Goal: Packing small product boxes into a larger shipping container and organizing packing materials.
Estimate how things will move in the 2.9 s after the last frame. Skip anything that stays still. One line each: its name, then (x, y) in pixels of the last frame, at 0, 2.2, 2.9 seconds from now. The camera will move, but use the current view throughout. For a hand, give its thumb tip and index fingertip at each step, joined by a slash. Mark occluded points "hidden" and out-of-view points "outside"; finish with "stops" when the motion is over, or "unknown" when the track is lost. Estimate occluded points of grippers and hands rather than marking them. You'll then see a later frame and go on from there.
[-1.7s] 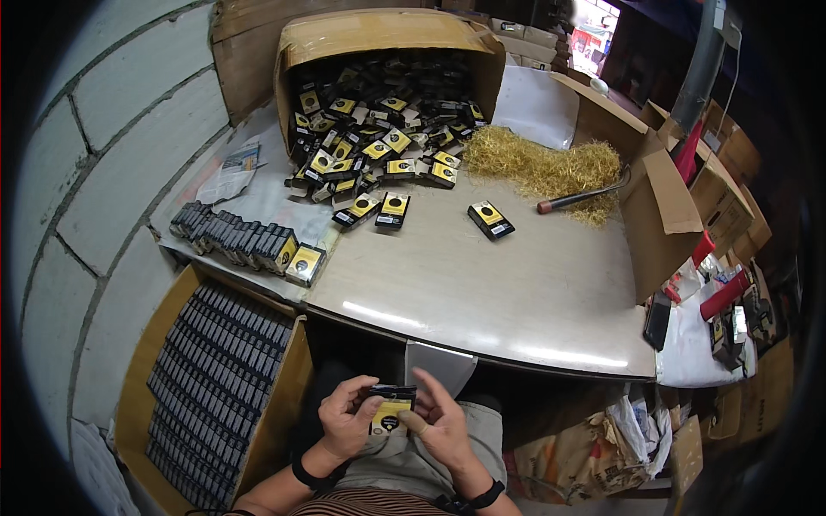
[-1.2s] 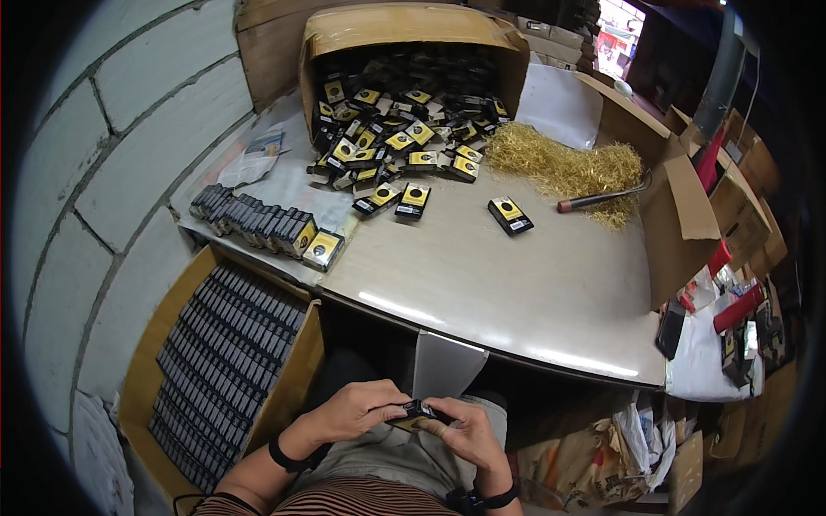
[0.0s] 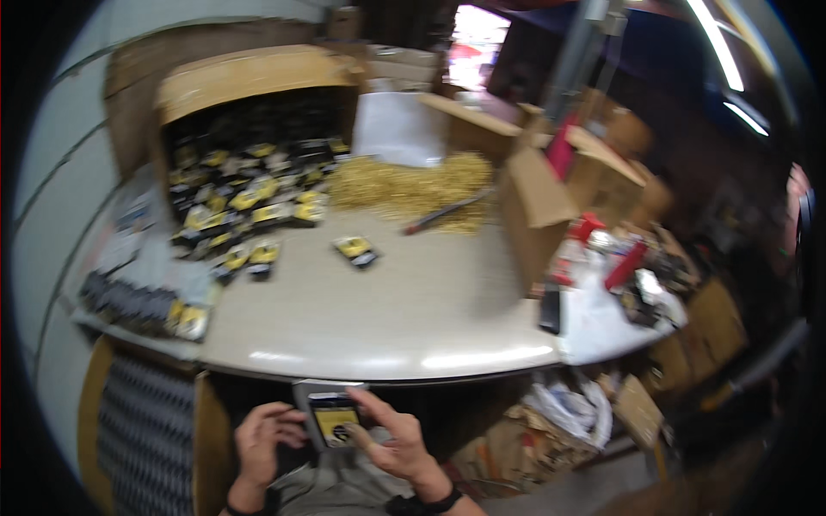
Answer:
small black and yellow box: (336, 421) (215, 298) (209, 322)
left hand: (271, 418)/(285, 410) (216, 318)/(203, 304) (298, 340)/(288, 313)
right hand: (351, 423)/(356, 389) (359, 430)/(353, 421) (487, 378)/(452, 357)

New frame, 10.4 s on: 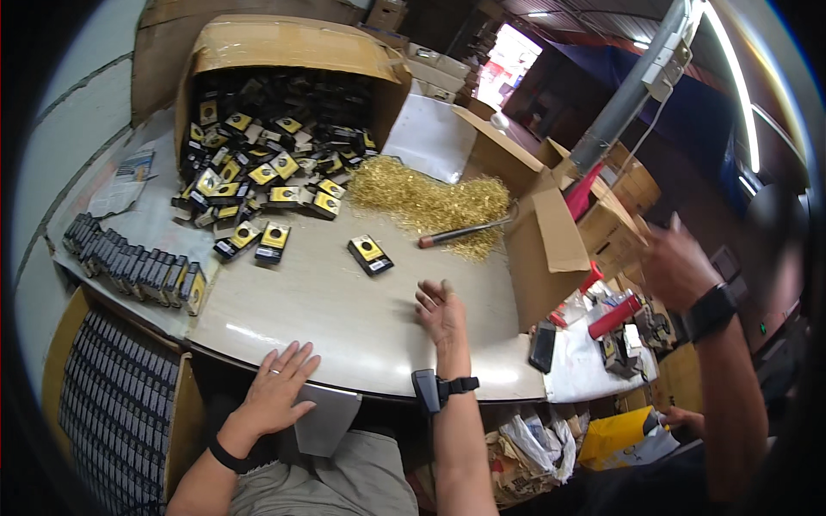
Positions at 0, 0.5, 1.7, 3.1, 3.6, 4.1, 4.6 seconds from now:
clump of gold metal pins: (429, 201) (429, 201) (429, 201) (420, 253) (420, 278) (395, 240) (373, 251)
metal hand rake with dark handle: (462, 232) (462, 232) (462, 232) (501, 357) (521, 314) (511, 309) (461, 327)
left hand: (312, 406)/(317, 360) (307, 407)/(315, 361) (302, 392)/(310, 352) (385, 221)/(411, 199) (366, 237)/(373, 223) (322, 210)/(319, 192) (319, 227)/(313, 209)
right hand: (437, 281)/(421, 282) (501, 334)/(474, 319) (426, 338)/(425, 329) (490, 399)/(485, 395) (499, 341)/(492, 338) (486, 326)/(485, 329) (440, 340)/(440, 349)

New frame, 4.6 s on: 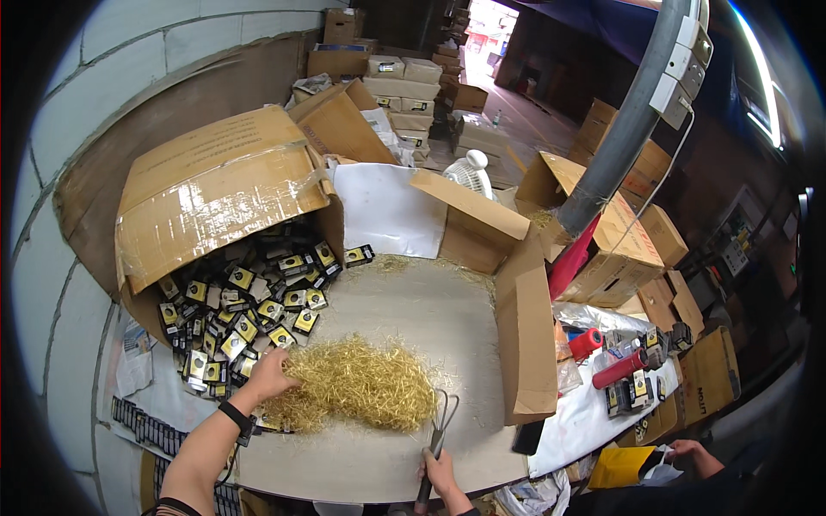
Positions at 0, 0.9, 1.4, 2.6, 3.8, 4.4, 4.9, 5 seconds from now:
small black and yellow box: (359, 255) (359, 255) (359, 255) (359, 255) (359, 257) (335, 285) (292, 395) (289, 437)
clump of gold metal pins: (351, 383) (360, 281) (375, 279) (438, 293) stops
metal hand rake with dark handle: (435, 448) (369, 431) (430, 426) (475, 355) (483, 377) stops
left hand: (296, 382)/(286, 366) (346, 134)/(359, 107) (332, 158)/(340, 132) (388, 289)/(382, 279) (357, 266)/(355, 253) (336, 294)/(329, 279) (302, 393)/(306, 381) (293, 435)/(300, 420)
right hand: (423, 448)/(424, 454) (365, 416)/(356, 428) (438, 394)/(420, 406) (479, 346)/(472, 349) (430, 385)/(445, 366) (421, 377)/(433, 357) (429, 447)/(448, 424) (412, 459)/(431, 438)

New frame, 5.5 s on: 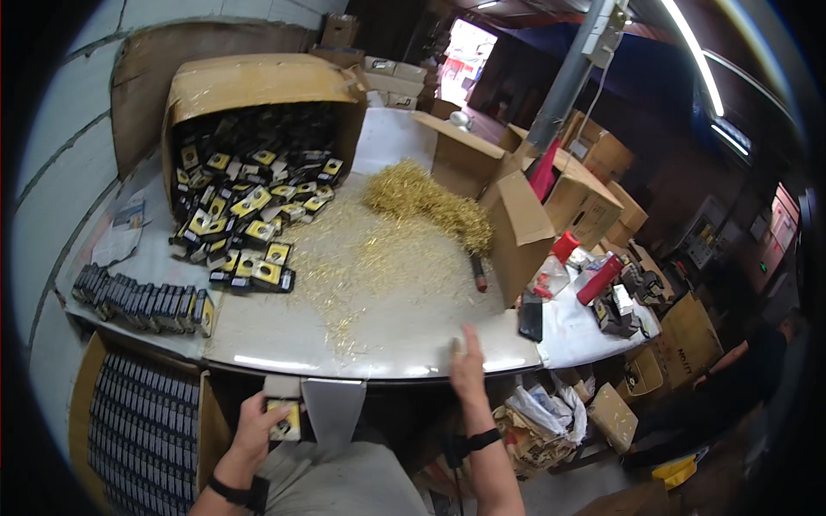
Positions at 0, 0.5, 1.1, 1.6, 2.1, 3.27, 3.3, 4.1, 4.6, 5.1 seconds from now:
small black and yellow box: (283, 417) (326, 467) (331, 463) (331, 463) (335, 451) (329, 461) (331, 463) (340, 427) (329, 437) (330, 439)
left hand: (288, 408)/(291, 394) (334, 464)/(332, 455) (330, 469)/(333, 454) (333, 468)/(335, 450) (342, 464)/(342, 452) (319, 453)/(314, 426) (315, 453)/(313, 427) (332, 436)/(326, 411) (322, 439)/(305, 407) (325, 439)/(313, 407)
right hand: (453, 343)/(464, 326) (328, 331)/(340, 302) (335, 383)/(335, 357) (367, 431)/(357, 419) (345, 444)/(338, 427) (326, 454)/(318, 449) (324, 457)/(315, 452) (357, 407)/(352, 401) (355, 396)/(330, 390) (349, 399)/(329, 383)

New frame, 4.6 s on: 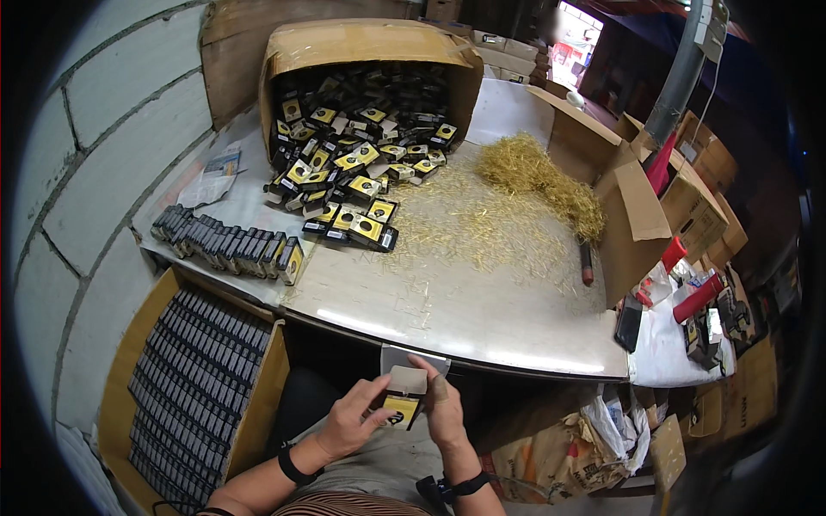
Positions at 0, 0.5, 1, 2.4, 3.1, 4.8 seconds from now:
small black and yellow box: (399, 408) (400, 411) (392, 413) (435, 386) (378, 406) outside
left hand: (391, 408)/(384, 372) (394, 410)/(392, 374) (401, 420)/(384, 400) (453, 377)/(452, 361) (391, 397)/(386, 375) unknown
right hand: (440, 370)/(415, 359) (433, 372)/(415, 351) (422, 373)/(395, 375) (459, 365)/(456, 360) (397, 374)/(395, 371) (293, 514)/(262, 515)

